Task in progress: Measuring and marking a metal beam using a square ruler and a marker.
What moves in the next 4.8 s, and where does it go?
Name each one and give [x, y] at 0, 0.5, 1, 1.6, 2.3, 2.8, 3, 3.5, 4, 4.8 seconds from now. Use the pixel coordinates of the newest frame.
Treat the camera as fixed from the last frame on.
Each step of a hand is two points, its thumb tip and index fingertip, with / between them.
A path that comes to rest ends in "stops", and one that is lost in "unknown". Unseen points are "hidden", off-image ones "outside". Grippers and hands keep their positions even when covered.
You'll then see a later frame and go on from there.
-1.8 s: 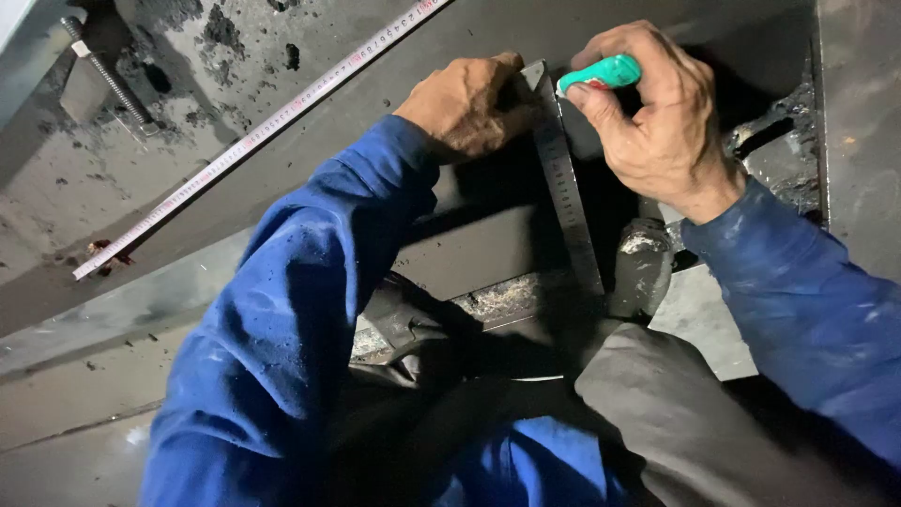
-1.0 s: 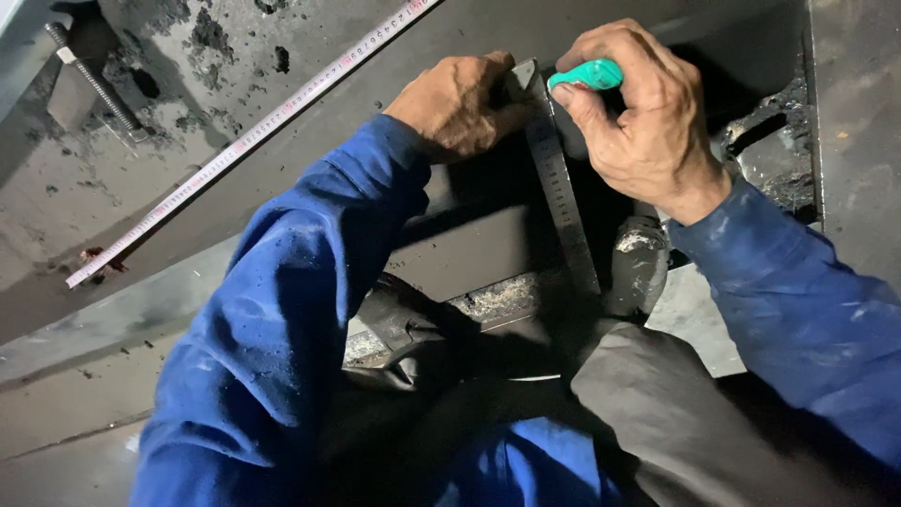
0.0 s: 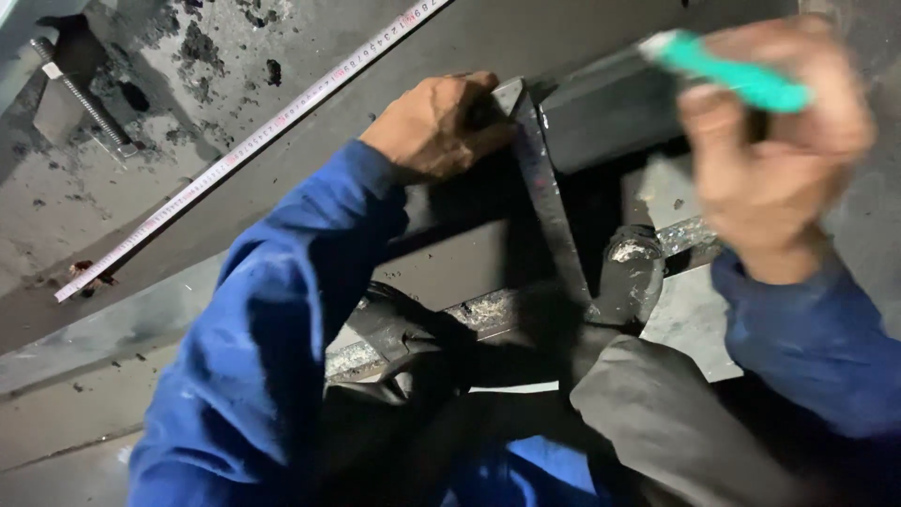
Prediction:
steel square ruler: [543, 190] [449, 208] [439, 226] [417, 245] [342, 94] [366, 88] [379, 96] [358, 149] [356, 196] [357, 125]
green marker with white tip: [725, 72] outside [638, 51] [645, 112] [652, 181] [619, 159] [635, 169] [634, 185] [641, 193] [651, 178]
long dark metal beam: [415, 208] [415, 208] [443, 175] [421, 194] [339, 252] [341, 231] [346, 238] [360, 231] [365, 237] [353, 234]
left hand: [503, 132]/[491, 96] [413, 166]/[376, 116] [414, 216]/[412, 139] [379, 213]/[402, 168] [466, 245]/[417, 161] [463, 224]/[426, 168] [466, 224]/[427, 165] [477, 224]/[435, 193] [456, 233]/[458, 212] [490, 242]/[447, 194]
right hand: [711, 97]/[735, 69] [744, 28]/[747, 15] [647, 131]/[649, 48] [627, 186]/[592, 75] [652, 184]/[621, 129] [591, 213]/[600, 103] [608, 210]/[624, 112] [606, 204]/[632, 133] [610, 210]/[641, 133] [623, 210]/[646, 129]

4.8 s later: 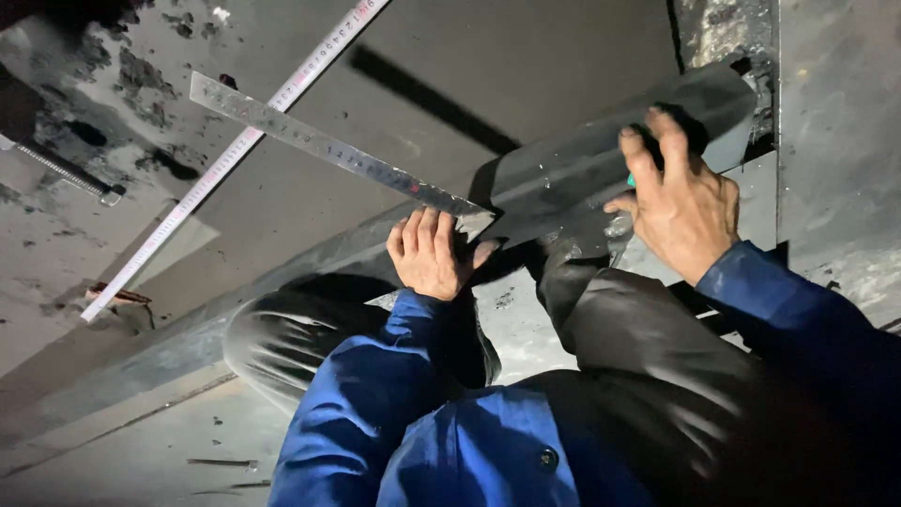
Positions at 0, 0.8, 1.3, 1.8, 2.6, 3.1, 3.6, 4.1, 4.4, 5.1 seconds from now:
steel square ruler: [345, 155] [367, 183] [403, 208] [376, 215] [372, 335] [353, 307] [371, 287] [366, 302] [368, 314] [343, 310]
green marker with white tip: [632, 180] [641, 194] hidden hidden [616, 208] [610, 194] [604, 179] [597, 163] [435, 284] [363, 237]
long dark metal beam: [366, 256] [341, 277] [321, 299] [297, 325] [360, 292] [351, 278] [319, 280] [342, 268] [348, 279] [338, 280]
left hand: [490, 240]/[446, 209] [473, 251]/[438, 230] [460, 265]/[455, 248] [427, 295]/[399, 270] [285, 321]/[292, 318] [277, 284]/[262, 276] [296, 262]/[266, 256] [291, 274]/[265, 275] [296, 285]/[264, 284] [304, 291]/[267, 286]
right hand: [609, 207]/[627, 136] [620, 210]/[644, 164] unknown

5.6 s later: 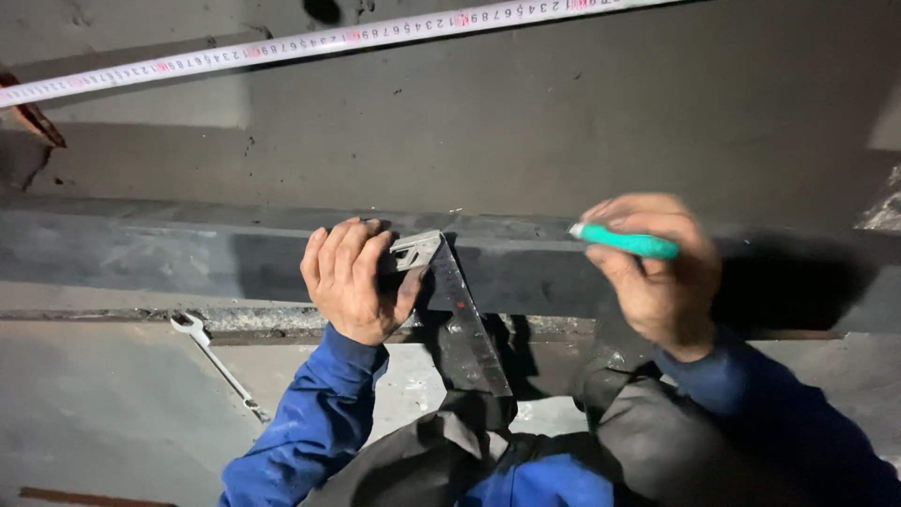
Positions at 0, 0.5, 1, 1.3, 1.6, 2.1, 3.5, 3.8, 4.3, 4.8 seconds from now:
steel square ruler: [465, 310] [478, 309] [494, 322] [492, 310] [490, 286] [485, 275] [488, 284] [496, 287] [528, 284] [537, 291]
green marker with white tip: [625, 241] [624, 250] [637, 250] [597, 183] [594, 187] [588, 192] [618, 198] [618, 240] [620, 257] [618, 256]
long dark metal beam: [486, 268] [495, 261] [514, 273] [462, 238] [461, 230] [458, 226] [454, 227] [469, 247] [485, 252] [491, 254]
left hand: [419, 261]/[384, 228] [427, 253]/[399, 219] [482, 279]/[436, 228] [473, 281]/[435, 229] [483, 271]/[435, 217] [483, 264]/[434, 210] [483, 267]/[437, 212] [492, 250]/[455, 193] [532, 235]/[512, 188] [541, 233]/[520, 188]
right hand: [593, 239]/[624, 220] [619, 266]/[608, 244] [614, 266]/[617, 229] [576, 190]/[584, 188] [565, 194]/[578, 193] [559, 204]/[570, 195] [590, 212]/[594, 188] [592, 251]/[599, 230] [580, 273]/[601, 256] [580, 273]/[599, 254]

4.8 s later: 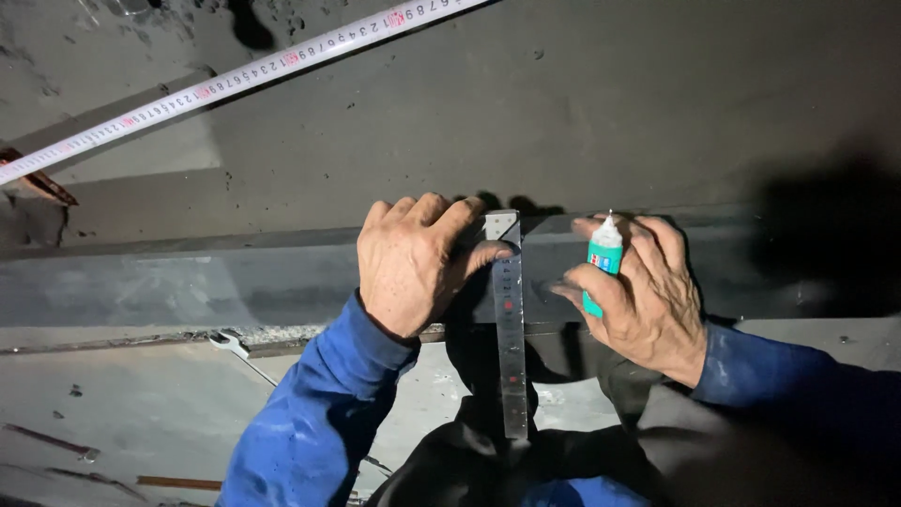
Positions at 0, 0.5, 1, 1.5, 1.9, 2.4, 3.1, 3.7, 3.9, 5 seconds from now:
steel square ruler: [508, 317] [509, 319] [512, 317] [510, 322] [512, 326] [512, 326] [511, 338] stops
green marker with white tip: [601, 265] [600, 265] [603, 259] [603, 259] [605, 262] [606, 246] [631, 283] [579, 340] [578, 342] [612, 324]
long dark metal beam: [465, 275] [465, 278] [469, 275] [469, 278] [471, 283] [467, 282] [465, 274] [442, 276] stops
left hand: [507, 253]/[479, 205] [508, 252]/[478, 206] [509, 251]/[481, 202] [506, 254]/[476, 204] [507, 257]/[481, 208] [504, 258]/[467, 210] [506, 260]/[468, 201] [504, 262]/[464, 214] [504, 266]/[467, 214] [488, 273]/[459, 219]
right hand: [564, 285]/[576, 267] [563, 286]/[572, 267] [564, 286]/[575, 263] [564, 284]/[577, 264] [566, 288]/[579, 268] [570, 280]/[581, 256] [590, 291]/[600, 261] [545, 349]/[558, 334] [542, 347]/[556, 335] [578, 336]/[586, 316]

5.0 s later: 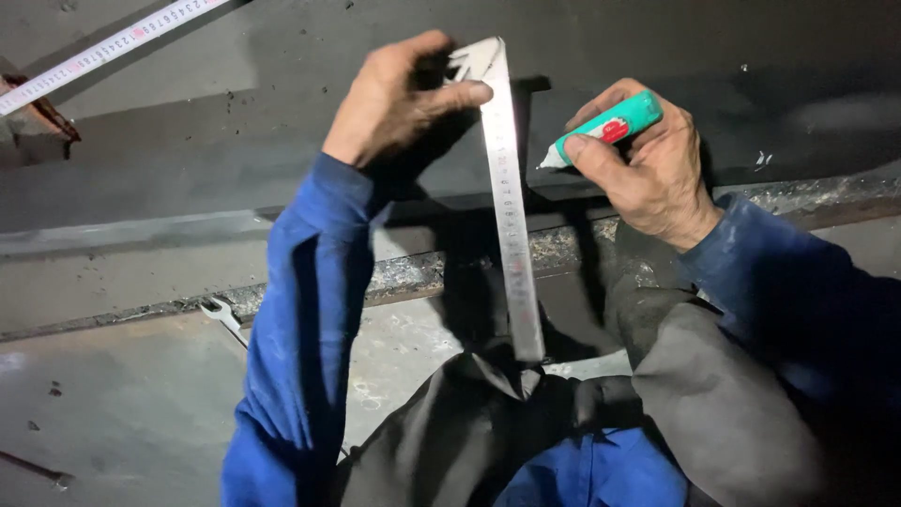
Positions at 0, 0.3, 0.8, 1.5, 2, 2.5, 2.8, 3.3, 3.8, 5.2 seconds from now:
steel square ruler: [507, 194] [351, 274] [359, 333] [365, 339] [359, 325] [356, 325] [357, 326] [361, 331] [362, 336] [354, 282]
green marker with white tip: [605, 130] [608, 113] [606, 72] [608, 70] [541, 150] [542, 144] [539, 149] [541, 142] [530, 150] [592, 91]
long dark metal beam: [450, 162] [450, 162] [450, 162] [450, 162] [450, 162] [398, 168] [395, 167] [386, 163] [284, 186] [462, 158]
left hand: [481, 102]/[451, 63] [286, 179]/[274, 137] [291, 287]/[285, 280] [284, 295]/[296, 300] [257, 296]/[267, 300] [255, 294]/[267, 299] [259, 295]/[268, 299] [262, 296]/[275, 300] [257, 305]/[271, 305] [252, 277]/[264, 286]
right hand: [573, 147]/[579, 134] [579, 127]/[586, 119] [579, 85]/[587, 84] [574, 84]/[571, 56] [527, 200]/[518, 143] [519, 177]/[514, 139] [525, 177]/[513, 145] [524, 168]/[517, 136] [514, 172]/[512, 146] [585, 150]/[573, 127]

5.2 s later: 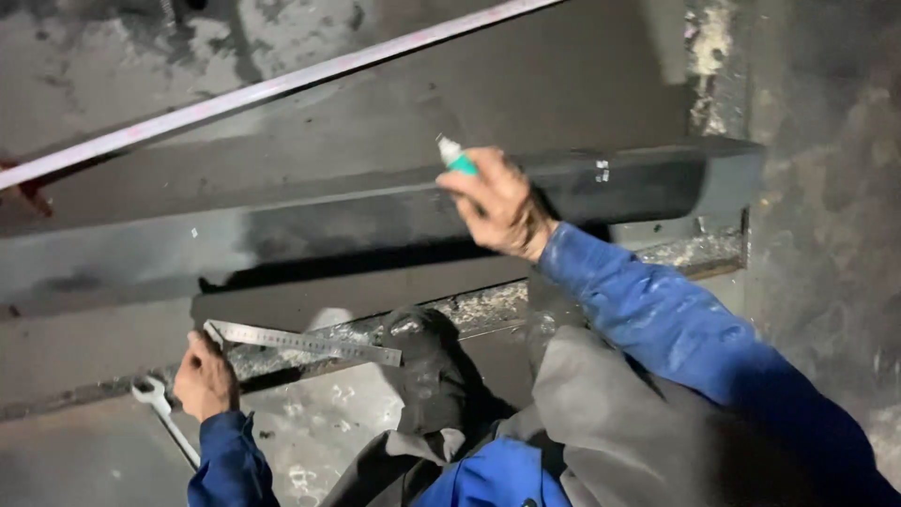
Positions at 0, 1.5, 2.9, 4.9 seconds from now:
steel square ruler: [296, 342] [356, 234] [355, 240] [329, 237]
green marker with white tip: [459, 159] [649, 140] [632, 111] hidden
long dark metal beam: [387, 218] [442, 192] [442, 194] [172, 245]
left hand: [195, 333]/[205, 348] [266, 182]/[268, 185] [267, 186]/[265, 194] [270, 189]/[231, 166]
right hand: [463, 199]/[448, 181] [620, 165]/[629, 140] [620, 147]/[625, 135] unknown

